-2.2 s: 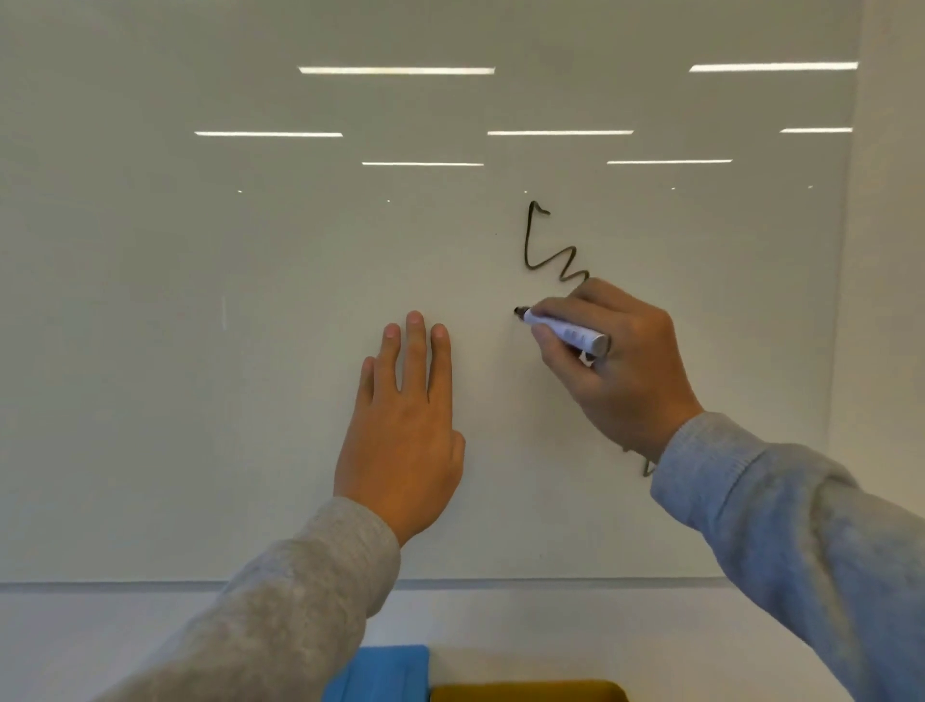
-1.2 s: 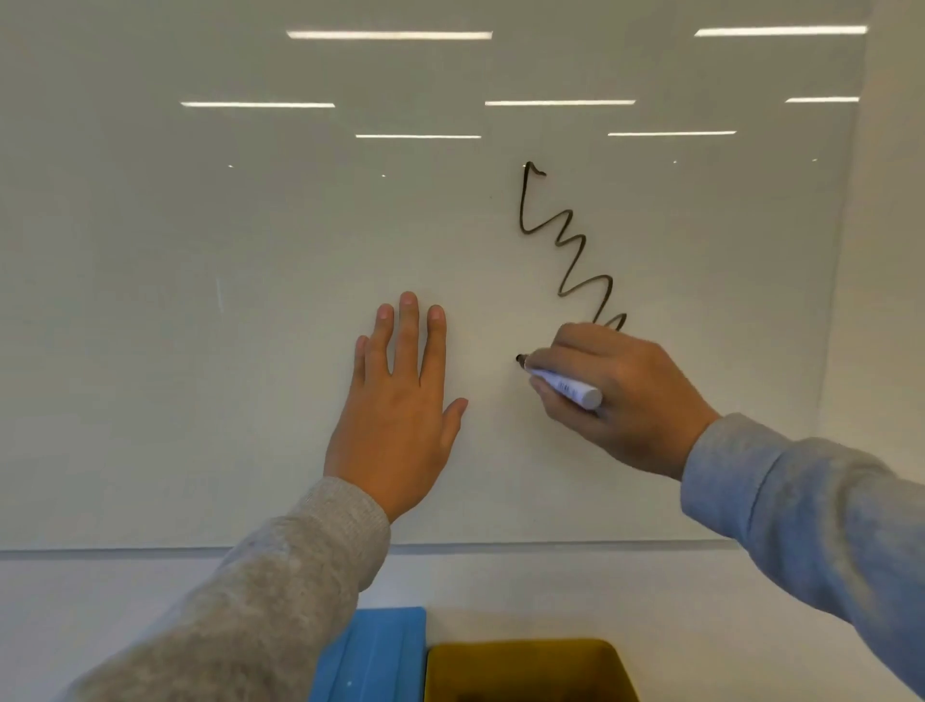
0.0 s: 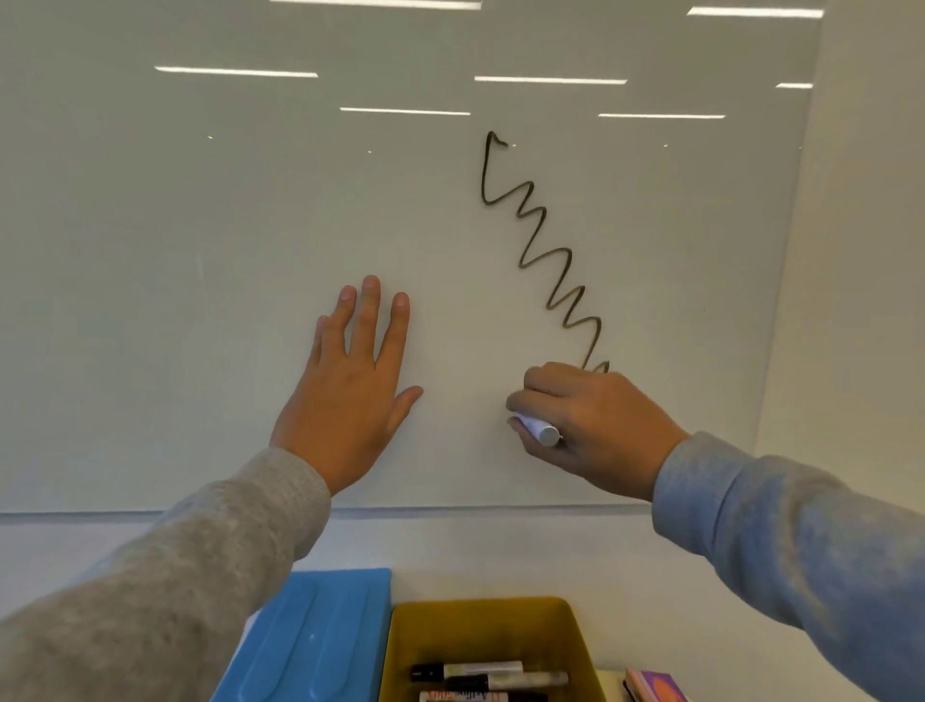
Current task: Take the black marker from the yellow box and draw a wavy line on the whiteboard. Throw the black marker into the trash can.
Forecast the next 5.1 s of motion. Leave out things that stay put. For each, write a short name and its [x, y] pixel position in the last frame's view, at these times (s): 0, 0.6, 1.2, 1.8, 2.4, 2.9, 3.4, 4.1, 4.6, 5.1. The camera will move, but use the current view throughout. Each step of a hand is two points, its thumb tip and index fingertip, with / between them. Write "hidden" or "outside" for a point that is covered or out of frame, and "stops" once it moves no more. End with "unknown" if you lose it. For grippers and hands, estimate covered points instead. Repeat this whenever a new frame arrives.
black marker with white barrel: [535, 427] [521, 361] [463, 551] [351, 577] [75, 611] outside outside hidden hidden hidden
left hand: [416, 383]/[390, 296] [383, 391]/[400, 332] [423, 570]/[447, 565] [328, 550]/[351, 562] [68, 627]/[87, 610] outside outside outside outside [245, 656]/[272, 647]
right hand: [515, 418]/[523, 418] [495, 372]/[503, 364] [468, 532]/[470, 544] [392, 641]/[382, 638] outside outside outside outside outside outside

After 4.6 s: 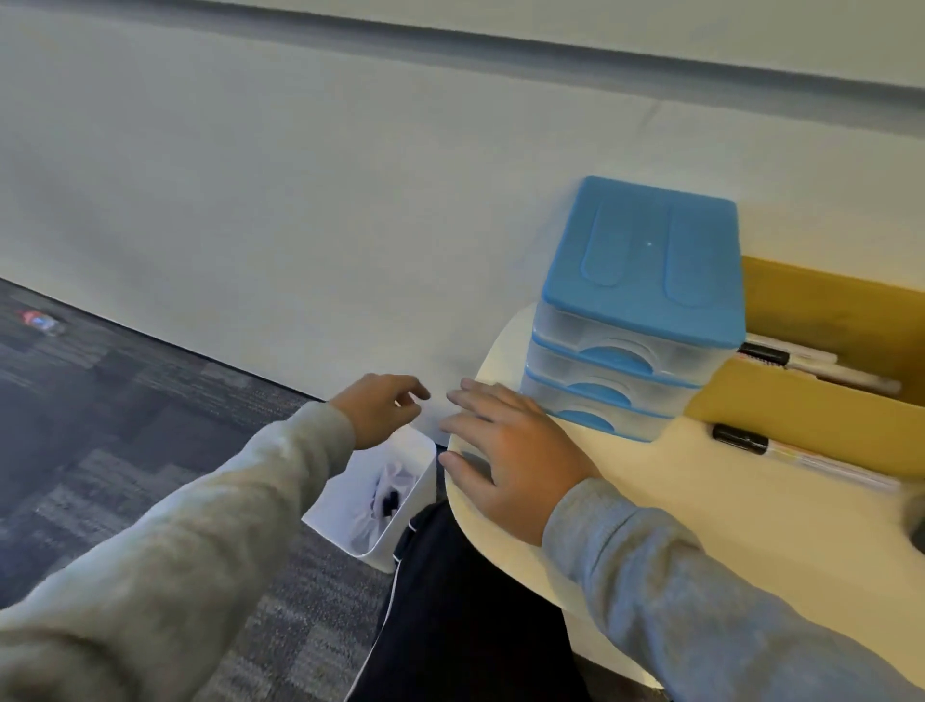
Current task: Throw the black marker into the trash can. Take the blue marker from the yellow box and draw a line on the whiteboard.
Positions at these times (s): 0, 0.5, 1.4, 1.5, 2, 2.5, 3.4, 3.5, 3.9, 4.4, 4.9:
blue marker with gold barrel: hidden hidden hidden hidden hidden [838, 315] outside outside hidden outside outside
left hand: [417, 404]/[428, 398] [630, 226]/[662, 226] [858, 271]/[842, 299] [858, 271]/[842, 299] [852, 268]/[842, 297] [862, 257]/[865, 259] outside outside unknown
right hand: [448, 453]/[441, 430] [616, 478]/[590, 473] [769, 392]/[773, 366] [770, 391]/[772, 372] [775, 371]/[781, 374] [820, 327]/[840, 327] outside outside unknown

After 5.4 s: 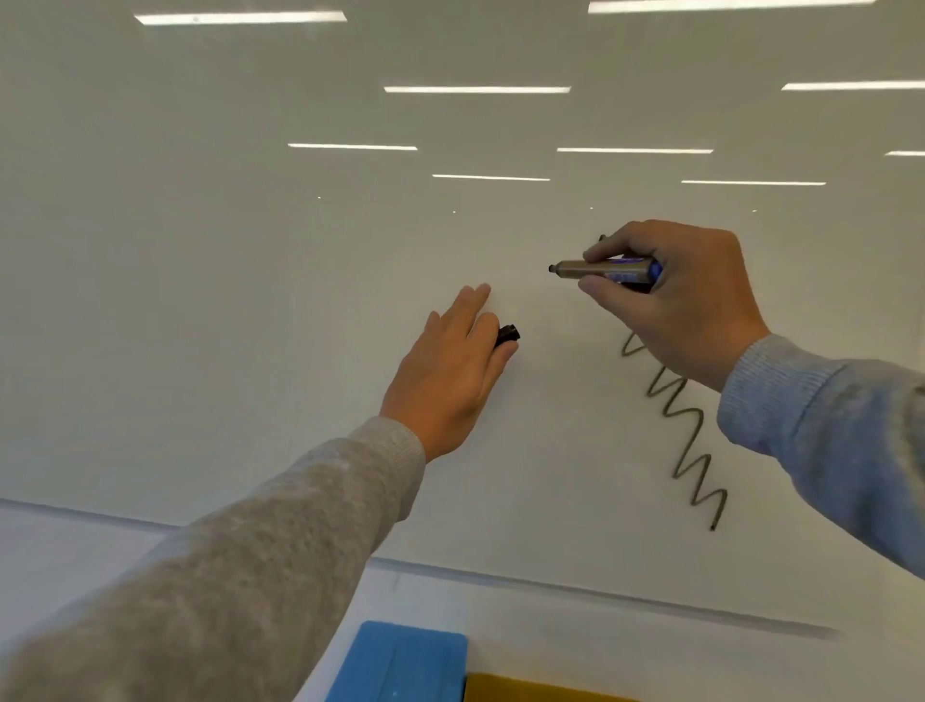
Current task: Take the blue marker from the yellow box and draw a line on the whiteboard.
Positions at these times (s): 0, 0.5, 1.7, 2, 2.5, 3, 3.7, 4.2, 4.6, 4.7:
blue marker with gold barrel: [606, 271] [592, 329] [659, 432] [672, 462] [700, 522] [684, 481] [620, 479] [645, 509] [673, 511] [678, 527]
black cap of the gold marker: [506, 336] [502, 360] [522, 418] [536, 440] [531, 443] [533, 446] [516, 449] [518, 454] [506, 473] [500, 488]
left hand: [506, 343]/[488, 360] [502, 367]/[484, 379] [524, 420]/[501, 431] [538, 445]/[511, 450] [533, 449]/[507, 453] [537, 451]/[511, 459] [519, 455]/[498, 467] [522, 463]/[501, 469] [514, 480]/[484, 488] [508, 493]/[477, 499]
right hand: [585, 276]/[590, 256] [567, 328]/[562, 312] [628, 430]/[616, 414] [642, 460]/[629, 446] [667, 525]/[653, 509] [649, 481]/[644, 473] [595, 481]/[578, 467] [617, 506]/[599, 482] [643, 509]/[631, 491] [644, 527]/[632, 511]

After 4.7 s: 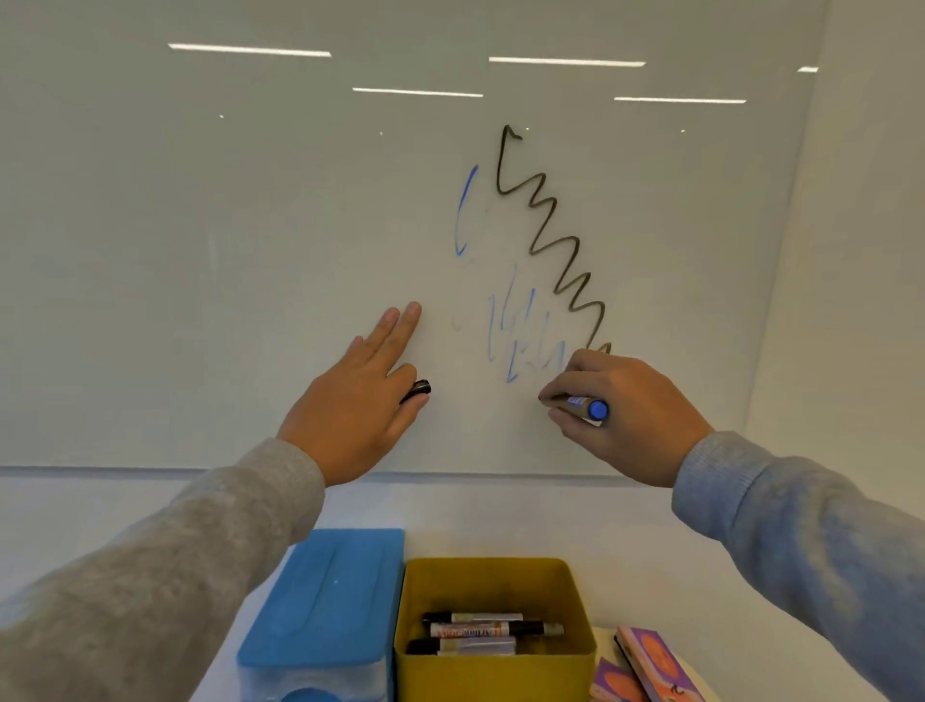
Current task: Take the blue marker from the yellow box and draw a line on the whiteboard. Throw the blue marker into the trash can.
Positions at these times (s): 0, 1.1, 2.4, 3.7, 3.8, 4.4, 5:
blue marker with gold barrel: [577, 405] outside outside outside outside outside hidden
black cap of the gold marker: [418, 389] outside outside outside outside outside hidden
left hand: [425, 393]/[397, 403] outside outside outside outside outside outside
right hand: [548, 408]/[539, 397] outside outside outside stops

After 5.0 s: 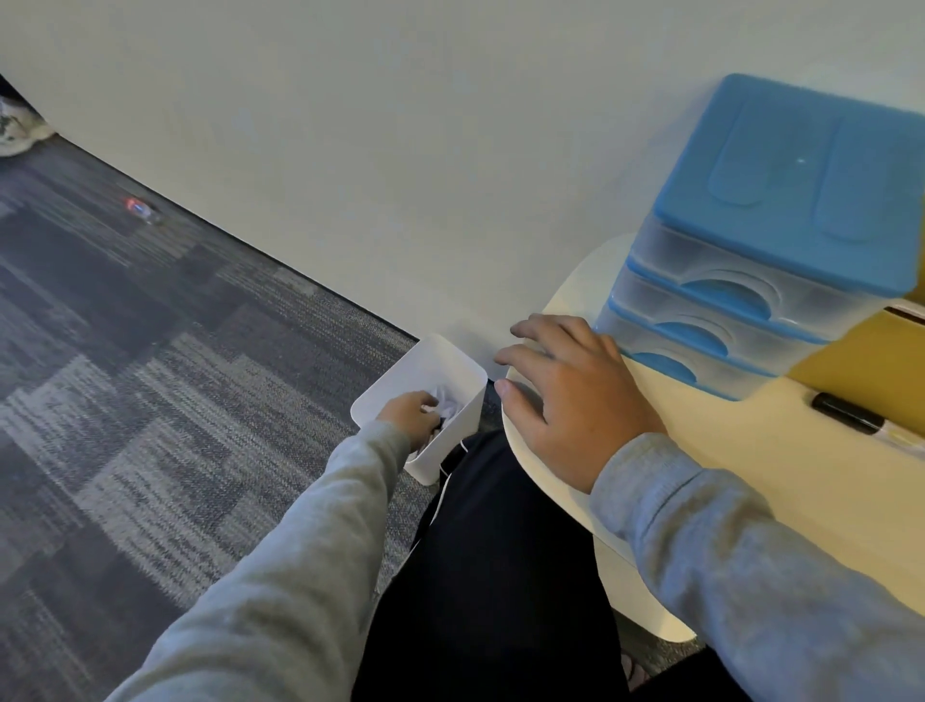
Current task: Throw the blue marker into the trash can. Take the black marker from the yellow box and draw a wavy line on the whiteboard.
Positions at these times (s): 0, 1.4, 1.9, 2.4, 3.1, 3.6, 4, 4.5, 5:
black marker with white barrel: hidden [893, 334] [893, 334] outside outside hidden hidden hidden hidden
left hand: [437, 415]/[436, 404] outside outside outside outside unknown
right hand: [508, 384]/[499, 368] outside [910, 350]/[904, 342] outside outside unknown

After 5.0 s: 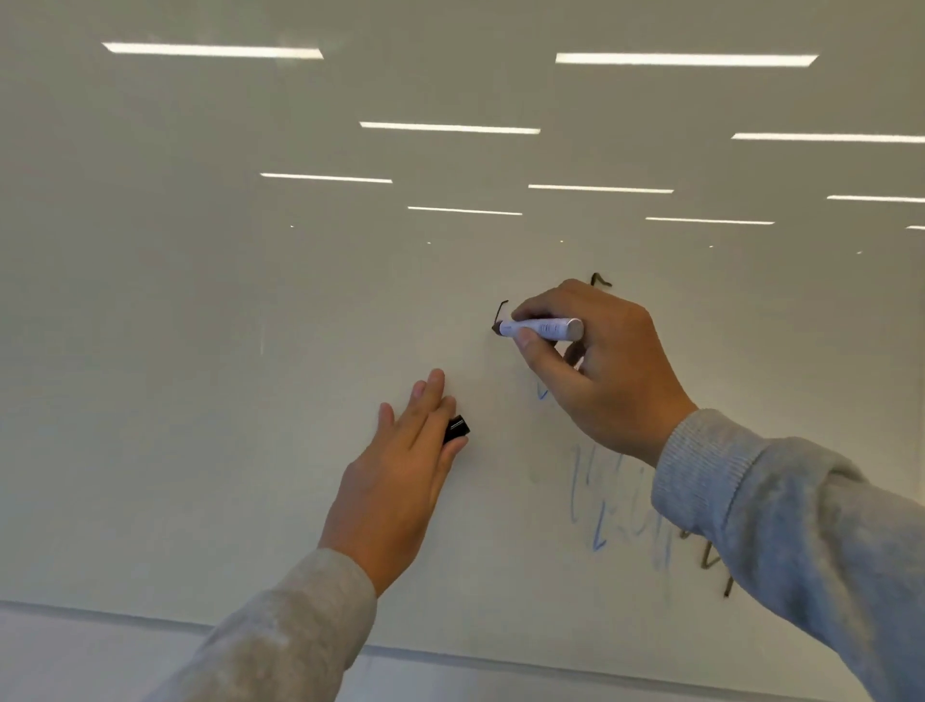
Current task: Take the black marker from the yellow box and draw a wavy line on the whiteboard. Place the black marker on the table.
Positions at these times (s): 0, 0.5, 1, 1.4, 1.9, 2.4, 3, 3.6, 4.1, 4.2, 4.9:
black marker with white barrel: [539, 330] [555, 401] [560, 455] [573, 544] [647, 614] [713, 614] outside outside outside outside outside
black cap of the white marker: [455, 428] [451, 440] [451, 446] [452, 451] [457, 513] [471, 585] outside outside outside outside outside
left hand: [453, 439]/[450, 401] [450, 455]/[441, 402] [444, 459]/[438, 402] [440, 465]/[437, 408] [446, 519]/[449, 457] [475, 572]/[470, 516] outside outside outside outside outside
right hand: [523, 323]/[517, 324] [546, 393]/[532, 382] [545, 453]/[528, 437] [547, 538]/[531, 527] [623, 613]/[601, 596] [682, 600]/[667, 601] outside outside outside outside outside

